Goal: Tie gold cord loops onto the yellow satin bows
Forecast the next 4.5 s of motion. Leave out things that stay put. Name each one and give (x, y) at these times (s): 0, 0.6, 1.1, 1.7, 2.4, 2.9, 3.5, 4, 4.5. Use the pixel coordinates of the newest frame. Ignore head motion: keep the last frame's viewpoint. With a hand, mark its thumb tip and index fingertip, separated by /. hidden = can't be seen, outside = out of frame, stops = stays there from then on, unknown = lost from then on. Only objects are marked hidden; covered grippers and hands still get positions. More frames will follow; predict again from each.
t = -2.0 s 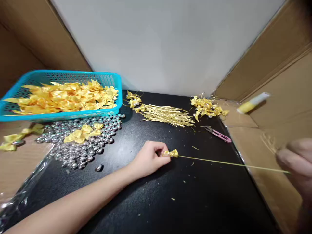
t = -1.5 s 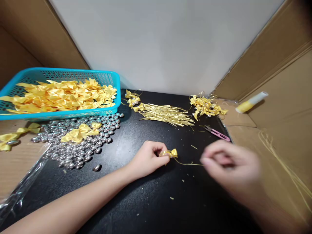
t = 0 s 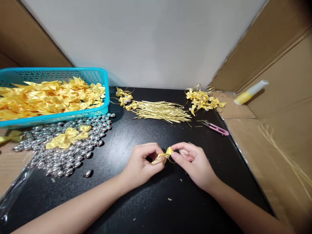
yellow satin bow: (167, 154) (167, 156) (169, 158) (168, 157) (167, 159) (156, 141) (158, 142) (165, 150) (168, 153)
gold cord: (172, 162) (184, 167) (166, 174) (159, 159) (164, 161) (216, 140) (201, 143) (173, 167) (166, 161)
left hand: (164, 158)/(161, 167) (163, 160)/(160, 167) (167, 162)/(165, 168) (164, 159)/(161, 168) (165, 161)/(161, 167) (155, 142)/(152, 150) (156, 143)/(153, 151) (164, 155)/(161, 160) (167, 158)/(164, 163)
right hand: (171, 153)/(170, 153) (173, 153)/(175, 155) (170, 158)/(170, 161) (170, 157)/(170, 156) (171, 161)/(174, 161) unknown

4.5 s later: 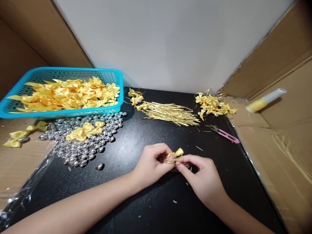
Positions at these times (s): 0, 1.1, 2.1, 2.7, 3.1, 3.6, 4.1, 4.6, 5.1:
yellow satin bow: (176, 155) (176, 155) (178, 153) (177, 154) (177, 156) (176, 151) (178, 155) (182, 169) (181, 165)
gold cord: (173, 162) (182, 176) (184, 171) (183, 172) (176, 170) (173, 164) (179, 168) (178, 190) (180, 184)
left hand: (175, 159)/(172, 165) (178, 154)/(175, 159) (176, 155)/(177, 152) (181, 158)/(176, 152) (183, 161)/(185, 157) (174, 148)/(175, 155) (177, 150)/(177, 160) (185, 166)/(180, 177) (184, 170)/(183, 173)
right hand: (177, 163)/(173, 165) (182, 158)/(179, 155) (182, 159)/(180, 162) (181, 159)/(178, 161) (182, 158)/(178, 163) (181, 159)/(179, 161) (185, 158)/(182, 152) (178, 163)/(177, 159) (179, 158)/(183, 159)

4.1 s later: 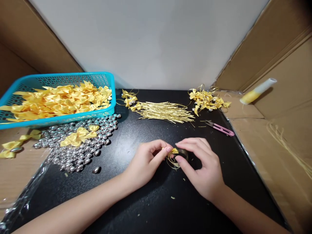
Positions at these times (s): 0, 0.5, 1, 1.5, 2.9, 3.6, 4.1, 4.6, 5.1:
yellow satin bow: (173, 152) (177, 166) (176, 162) (176, 164) (171, 148) (171, 111) (165, 95) (154, 94) (175, 118)
gold cord: (174, 165) (174, 186) (175, 181) (174, 183) (171, 159) (179, 133) (168, 127) (155, 122) (174, 139)
left hand: (172, 148)/(172, 157) (180, 162)/(176, 173) (179, 166)/(179, 169) (180, 166)/(177, 172) (172, 149)/(174, 150) (180, 114)/(178, 114) (166, 98)/(165, 100) (153, 96)/(153, 98) (180, 114)/(177, 128)
right hand: (179, 154)/(176, 149) (172, 160)/(172, 157) (173, 155)/(178, 156) (173, 156)/(177, 159) (177, 156)/(175, 159) (220, 119)/(220, 108) (169, 136)/(172, 141) (180, 118)/(176, 117) (175, 130)/(176, 132)

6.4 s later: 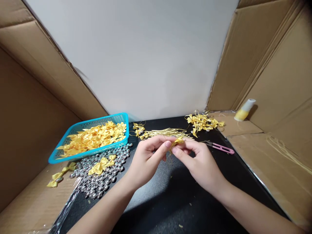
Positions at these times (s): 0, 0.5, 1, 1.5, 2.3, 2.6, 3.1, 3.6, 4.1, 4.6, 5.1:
yellow satin bow: (176, 142) (175, 141) (177, 141) (175, 141) (173, 144) (172, 137) (171, 135) (175, 140) stops
gold cord: (172, 155) (174, 155) (170, 156) (172, 154) (175, 157) (174, 158) (175, 155) (178, 157) stops
left hand: (172, 142)/(179, 140) (170, 141)/(176, 141) (170, 144)/(177, 142) (172, 141)/(177, 142) (173, 139)/(178, 142) (169, 139)/(174, 137) (166, 139)/(171, 135) (170, 143)/(176, 140) (173, 146)/(178, 142) stops
right hand: (172, 148)/(172, 157) (174, 146)/(173, 151) (174, 147)/(171, 154) (176, 146)/(175, 154) (176, 142)/(185, 138) (178, 142)/(182, 136) (177, 148)/(180, 142) (183, 144)/(180, 143) (180, 143)/(183, 147) (180, 141)/(183, 147) (182, 142)/(181, 146)

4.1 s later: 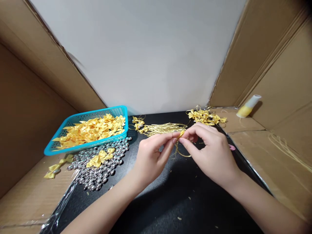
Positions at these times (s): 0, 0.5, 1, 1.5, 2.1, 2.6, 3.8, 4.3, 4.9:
yellow satin bow: (180, 135) (181, 134) (179, 135) (179, 140) (180, 137) (177, 136) (169, 132) (181, 155) (182, 151)
gold cord: (182, 153) (182, 153) (182, 153) (182, 159) (183, 154) (180, 152) (173, 147) (185, 172) (186, 170)
left hand: (175, 140)/(181, 136) (174, 140)/(181, 137) (174, 139)/(180, 137) (176, 142)/(183, 139) (175, 141)/(181, 139) (175, 135)/(182, 136) (168, 130)/(173, 134) (184, 150)/(180, 162) (180, 157)/(187, 151)
right hand: (182, 138)/(185, 142) (183, 136)/(186, 142) (185, 136)/(184, 140) (184, 140)/(185, 146) (185, 136)/(186, 143) (194, 135)/(190, 137) (188, 151)/(182, 146) (176, 148)/(177, 147) (192, 135)/(194, 131)

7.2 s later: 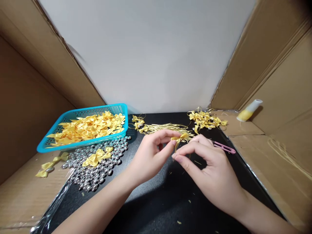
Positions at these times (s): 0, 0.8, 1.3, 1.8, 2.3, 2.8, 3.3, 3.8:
yellow satin bow: (179, 139) (184, 151) (185, 160) (181, 155) (183, 154) (192, 164) (161, 129) (178, 142)
gold cord: (177, 150) (189, 161) (210, 141) (235, 136) (202, 146) (201, 159) (189, 160) (179, 158)
sewing needle: hidden (207, 125) (264, 105) (250, 114) (237, 123) (220, 131) hidden hidden
left hand: (178, 141)/(182, 138) (183, 156)/(189, 152) (180, 163)/(187, 164) (179, 158)/(183, 157) (178, 158)/(187, 155) (188, 168)/(195, 167) (159, 133)/(165, 128) (176, 145)/(181, 143)
right hand: (178, 155)/(178, 161) (212, 124)/(215, 121) (238, 110)/(255, 107) unknown

